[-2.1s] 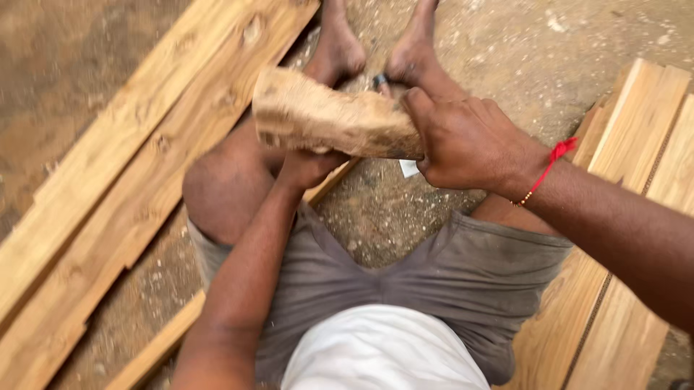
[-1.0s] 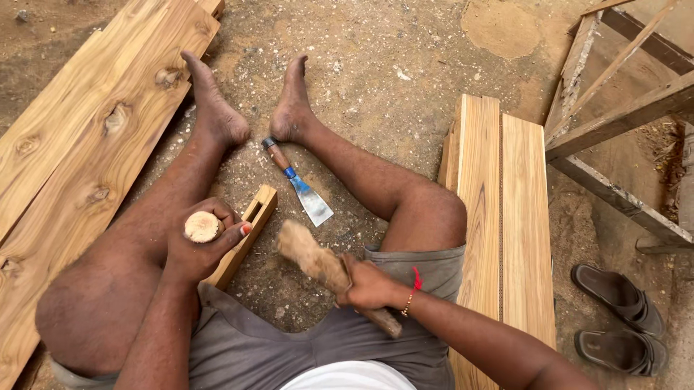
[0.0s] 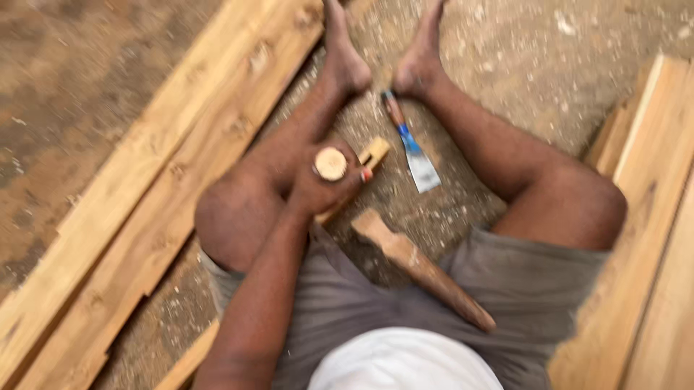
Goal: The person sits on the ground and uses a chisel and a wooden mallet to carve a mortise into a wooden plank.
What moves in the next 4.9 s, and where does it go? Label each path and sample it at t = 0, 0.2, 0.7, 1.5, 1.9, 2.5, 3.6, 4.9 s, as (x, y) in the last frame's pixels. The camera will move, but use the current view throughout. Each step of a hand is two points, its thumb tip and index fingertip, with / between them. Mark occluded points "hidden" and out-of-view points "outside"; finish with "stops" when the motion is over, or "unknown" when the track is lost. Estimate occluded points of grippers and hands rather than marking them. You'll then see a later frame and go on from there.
wooden mallet: (419, 266) (419, 266) (419, 266) (410, 265) (479, 198) (421, 99) (375, 126) (434, 233)
narrow chisel with pale wooden handle: (331, 165) (333, 164) (334, 166) (342, 173) (359, 164) (338, 156) (345, 160) (346, 131)
left hand: (367, 173)/(349, 173) (368, 171)/(353, 172) (370, 174)/(354, 175) (371, 180)/(354, 181) (380, 168)/(367, 166) (368, 171)/(358, 165) (374, 170)/(361, 166) (387, 140)/(368, 143)
right hand: (346, 58)/outside (362, 35)/outside (365, 41)/outside (397, 228)/(395, 166) (470, 227)/(487, 167) (442, 177)/(434, 108) (444, 166)/(438, 121) (435, 258)/(432, 237)

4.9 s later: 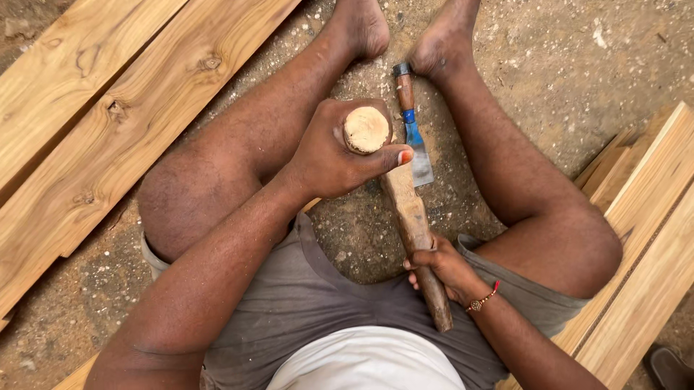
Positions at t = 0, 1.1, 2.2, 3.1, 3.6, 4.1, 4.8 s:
wooden mallet: (414, 233) (495, 151) (539, 81) (468, 126) (457, 225) (461, 221) (466, 223)
narrow chisel with pale wooden handle: (367, 130) (344, 127) (343, 168) (392, 153) (420, 145) (404, 133) (411, 99)
left hand: (418, 156)/(391, 150) (397, 136)/(370, 134) (373, 155)/(350, 157) (402, 135)/(384, 134) (430, 113)/(406, 120) (426, 111)/(408, 107) (460, 85)/(439, 67)
right hand: (412, 261)/(410, 235) (467, 225)/(468, 183) (462, 152)/(505, 70) (483, 225)/(508, 154) (450, 271)/(453, 229) (448, 267)/(455, 229) (452, 267)/(461, 226)

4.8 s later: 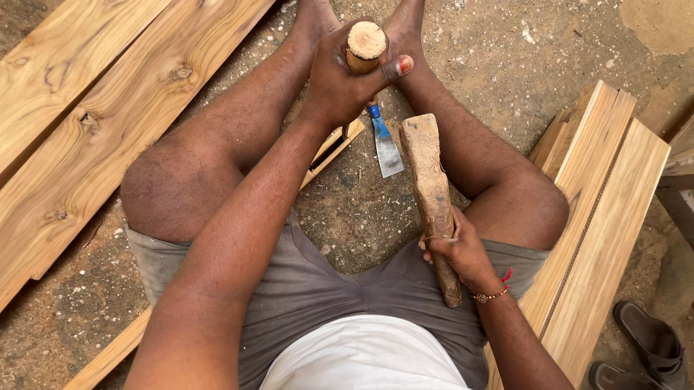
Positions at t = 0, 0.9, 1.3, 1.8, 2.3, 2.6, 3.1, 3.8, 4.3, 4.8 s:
wooden mallet: (434, 204) (412, 93) (452, 137) (384, 250) stops
narrow chisel with pale wooden handle: (362, 56) (370, 110) (388, 79) (457, 41) (377, 62) (364, 102) stops
wide chisel with blue neck and brown handle: (378, 122) (378, 122) (378, 122) (378, 122) (378, 122) (374, 104) (385, 90) (368, 109) (372, 141) hidden
left hand: (407, 67)/(388, 55) (408, 112)/(402, 71) (395, 104)/(394, 85) (444, 96)/(438, 84) (358, 68)/(339, 46) (355, 71)/(341, 62) (370, 94)/(345, 86) (372, 154)/(346, 154) (369, 171)/(350, 157) (294, 122)/(323, 113)
right hand: (426, 244)/(429, 207) (445, 156)/(470, 91) (452, 205)/(462, 146) (392, 237)/(405, 190) (367, 111)/(369, 120) (368, 121)/(371, 114) (373, 122)/(382, 112) (387, 147)/(388, 137) (395, 102)/(395, 93) (321, 131)/(322, 123)

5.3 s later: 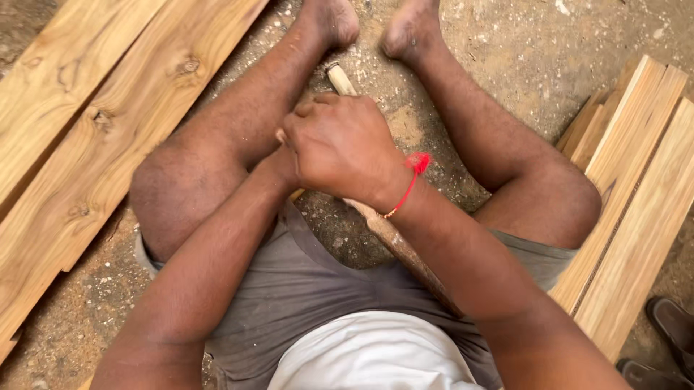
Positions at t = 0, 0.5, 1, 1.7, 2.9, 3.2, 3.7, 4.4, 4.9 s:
wide chisel with blue neck and brown handle: hidden hidden hidden (310, 118) (254, 140) (291, 139) (239, 119) hidden (208, 89)
left hand: (317, 106)/(336, 96) (348, 119)/(358, 114) (363, 134)/(373, 117) (402, 137)/(407, 123) (380, 154)/(389, 115) (379, 158)/(390, 127) (374, 154)/(376, 129) (357, 109)/(338, 59) (377, 118)/(356, 118)
right hand: (289, 132)/(303, 129) (291, 122)/(303, 117) (301, 140)/(309, 129) (350, 88)/(344, 90) (302, 125)/(313, 124) (305, 127)/(307, 127) (300, 116)/(304, 115) (359, 111)/(350, 73) (358, 152)/(342, 124)

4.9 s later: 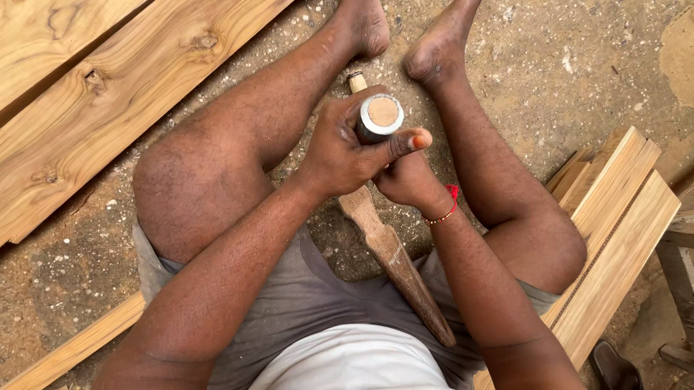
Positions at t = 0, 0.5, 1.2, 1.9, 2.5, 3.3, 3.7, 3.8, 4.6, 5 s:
wide chisel with blue neck and brown handle: (380, 118) (368, 111) (386, 127) (379, 135) hidden hidden hidden hidden (405, 128) (408, 133)
left hand: (421, 142)/(395, 137) (414, 127)/(384, 131) (425, 138)/(409, 134) (407, 149)/(399, 139) (396, 155)/(394, 126) (400, 143)/(400, 118) (404, 143)/(407, 113) (408, 142)/(413, 108) (440, 156)/(414, 149) (430, 178)/(446, 138)
right hand: (370, 164)/(360, 134) (366, 157)/(355, 127) (406, 86)/(396, 72) (359, 76)/(343, 61) (331, 140)/(342, 134) (331, 114)/(345, 116) (338, 119)/(353, 123) (344, 123)/(354, 125) (476, 84)/(463, 69) (365, 119)/(375, 116)

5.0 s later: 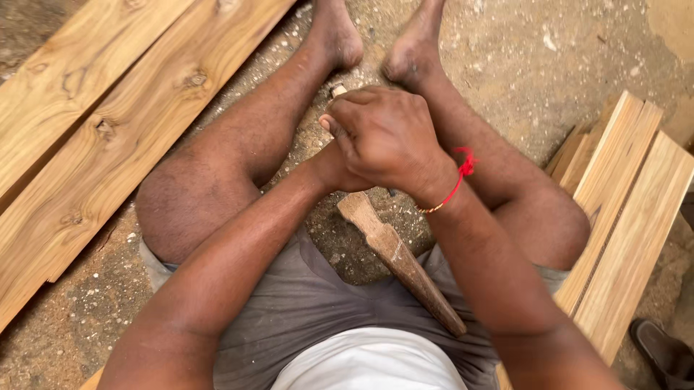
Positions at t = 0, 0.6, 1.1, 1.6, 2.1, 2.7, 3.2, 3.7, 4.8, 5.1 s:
wide chisel with blue neck and brown handle: (384, 131) (390, 137) hidden hidden hidden hidden hidden (386, 113) (455, 122) (458, 123)
wooden plank with mortise: (93, 380) (93, 380) (93, 380) (93, 380) (93, 380) (93, 380) (93, 380) (93, 380) (283, 198) (270, 183)
left hand: (411, 171)/(419, 129) (400, 162)/(406, 133) (401, 140)/(408, 112) (401, 152)/(399, 133) (390, 170)/(393, 143) (377, 166)/(382, 132) (371, 148)/(374, 121) (356, 140)/(321, 61) (208, 299)/(194, 288) (182, 297)/(172, 287)
right hand: (332, 123)/(344, 119) (327, 123)/(332, 116) (333, 111)/(343, 112) (358, 102)/(357, 97) (325, 115)/(331, 114) (320, 127)/(321, 120) (320, 112)/(319, 109) (379, 142)/(374, 120) (431, 140)/(425, 129) (433, 139)/(427, 130)

